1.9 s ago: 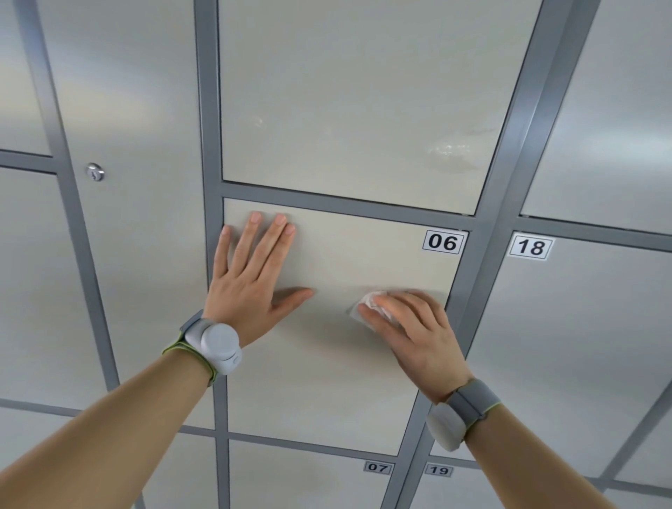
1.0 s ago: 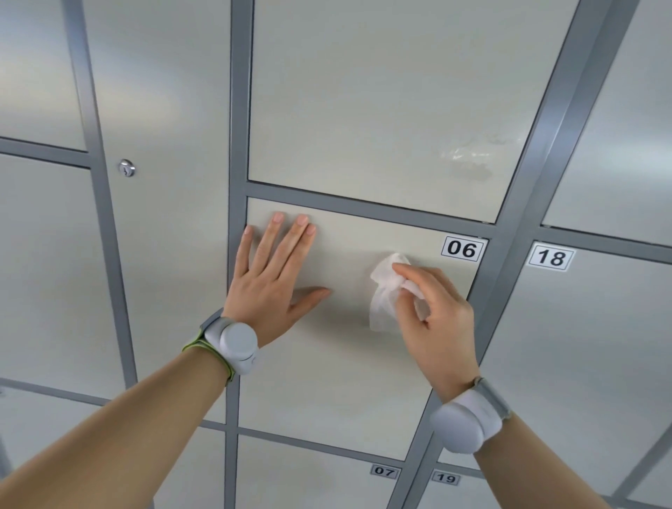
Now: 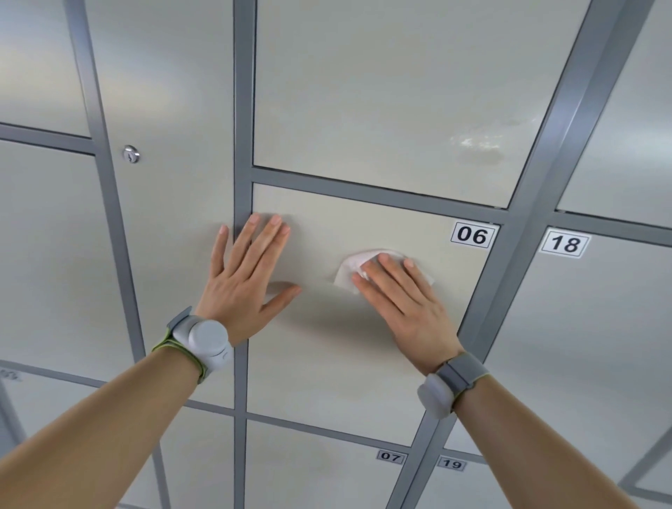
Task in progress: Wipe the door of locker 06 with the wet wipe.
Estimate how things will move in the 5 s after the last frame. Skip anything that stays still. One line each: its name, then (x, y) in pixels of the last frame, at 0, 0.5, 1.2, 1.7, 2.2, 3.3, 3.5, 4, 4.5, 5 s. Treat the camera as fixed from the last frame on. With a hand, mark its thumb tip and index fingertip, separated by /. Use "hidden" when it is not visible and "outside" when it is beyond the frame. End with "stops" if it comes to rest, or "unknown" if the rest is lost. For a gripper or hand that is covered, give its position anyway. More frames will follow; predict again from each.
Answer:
white wet wipe: (368, 269) (358, 273) (339, 296) (318, 312) (332, 258) (302, 262) (284, 292) (283, 256) (263, 297) (265, 310)
left hand: (296, 277)/(277, 222) (288, 280)/(270, 228) (287, 280)/(269, 229) (267, 289)/(252, 236) (263, 289)/(250, 237) (248, 287)/(241, 236) (247, 287)/(242, 237) (246, 295)/(239, 238) (245, 307)/(238, 237) (246, 307)/(237, 237)
right hand: (406, 286)/(368, 266) (396, 285)/(361, 268) (367, 310)/(337, 292) (353, 321)/(321, 302) (366, 270)/(343, 241) (343, 283)/(311, 252) (330, 304)/(299, 282) (324, 277)/(293, 247) (304, 306)/(276, 285) (294, 324)/(269, 306)

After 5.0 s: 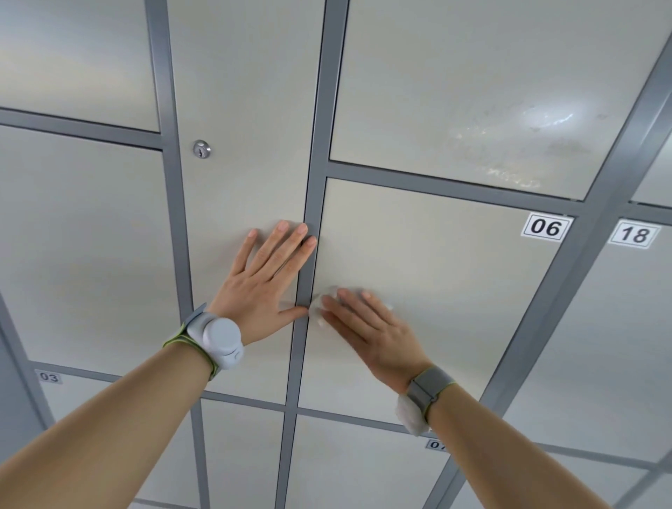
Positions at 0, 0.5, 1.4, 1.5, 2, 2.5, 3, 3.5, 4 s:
white wet wipe: (328, 305) (355, 290) (389, 290) (388, 292) (387, 313) (395, 319) (423, 314) (422, 333) (442, 309)
left hand: (304, 303)/(304, 232) (302, 303)/(304, 232) (318, 302)/(316, 239) (317, 301)/(315, 239) (333, 308)/(337, 251) (332, 307)/(337, 251) (340, 321)/(351, 266) (341, 323)/(352, 266) (357, 323)/(369, 268)
right hand: (359, 318)/(331, 301) (394, 305)/(362, 282) (430, 312)/(400, 284) (426, 316)/(396, 288) (435, 329)/(399, 306) (440, 339)/(404, 316) (462, 334)/(436, 307) (446, 354)/(434, 326) (487, 328)/(455, 303)

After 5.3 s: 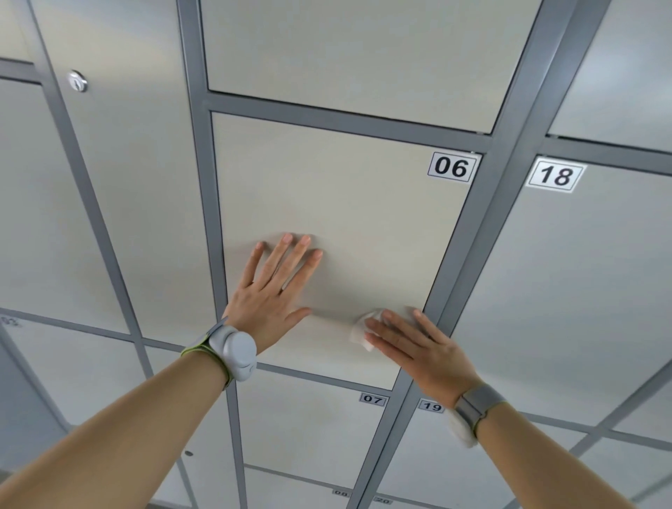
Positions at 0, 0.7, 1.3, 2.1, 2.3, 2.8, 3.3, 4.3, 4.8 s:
white wet wipe: (366, 329) (358, 329) (348, 301) (333, 296) (331, 310) (321, 295) (312, 327) (293, 303) (279, 297)
left hand: (308, 303)/(310, 245) (308, 303)/(310, 247) (296, 304)/(297, 249) (288, 304)/(289, 251) (287, 305)/(290, 251) (264, 304)/(266, 251) (264, 305)/(268, 252) (238, 300)/(241, 248) (233, 298)/(236, 245)
right hand: (419, 337)/(375, 321) (408, 339)/(364, 322) (393, 314)/(353, 295) (376, 311)/(339, 292) (375, 323)/(338, 307) (367, 308)/(328, 290) (351, 333)/(323, 321) (331, 314)/(302, 300) (312, 309)/(287, 296)

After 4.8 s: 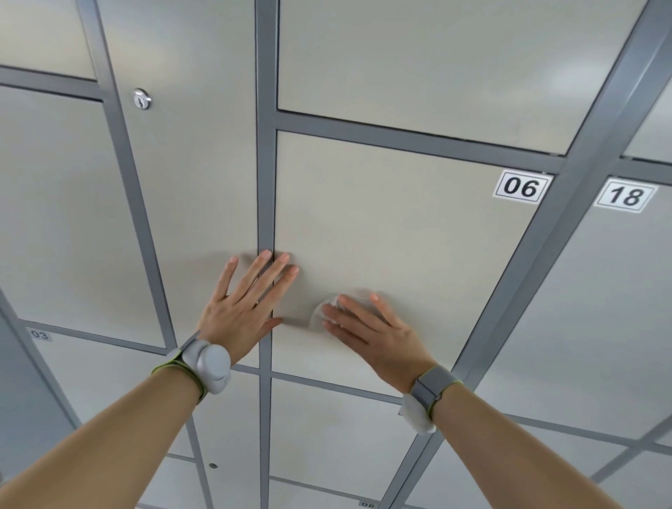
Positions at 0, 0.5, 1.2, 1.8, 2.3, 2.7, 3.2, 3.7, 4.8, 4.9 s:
white wet wipe: (327, 313) (312, 309) (294, 307) (282, 346) (281, 360) (287, 344) (319, 361) (333, 358) (358, 383) (367, 378)
left hand: (276, 313)/(286, 261) (271, 310)/(277, 259) (262, 313)/(267, 263) (257, 314)/(266, 263) (258, 314)/(267, 264) (268, 314)/(282, 270) (284, 320)/(304, 284) (291, 318)/(314, 290) (295, 315)/(322, 300) (301, 319)/(328, 303)
right hand: (362, 325)/(333, 311) (356, 319)/(324, 304) (327, 326)/(299, 311) (326, 350)/(296, 339) (312, 362)/(294, 352) (328, 353)/(301, 338) (342, 362)/(330, 355) (341, 358)/(349, 355) (365, 383)/(355, 382) (377, 378)/(369, 377)

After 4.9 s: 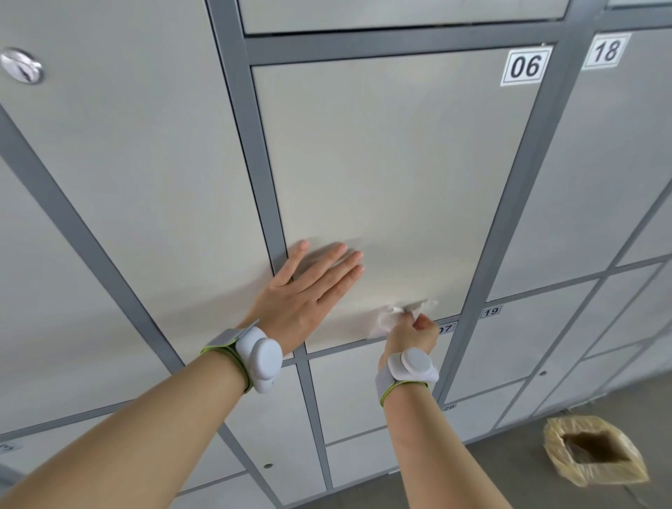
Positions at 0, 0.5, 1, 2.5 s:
white wet wipe: (399, 317) (422, 319) (446, 302) (669, 411)
left hand: (327, 289)/(357, 261) (356, 295)/(390, 262) (398, 295)/(425, 261) (590, 383)/(587, 386)
right hand: (408, 313)/(400, 316) (435, 316)/(424, 322) (455, 298)/(444, 301) outside/(661, 398)

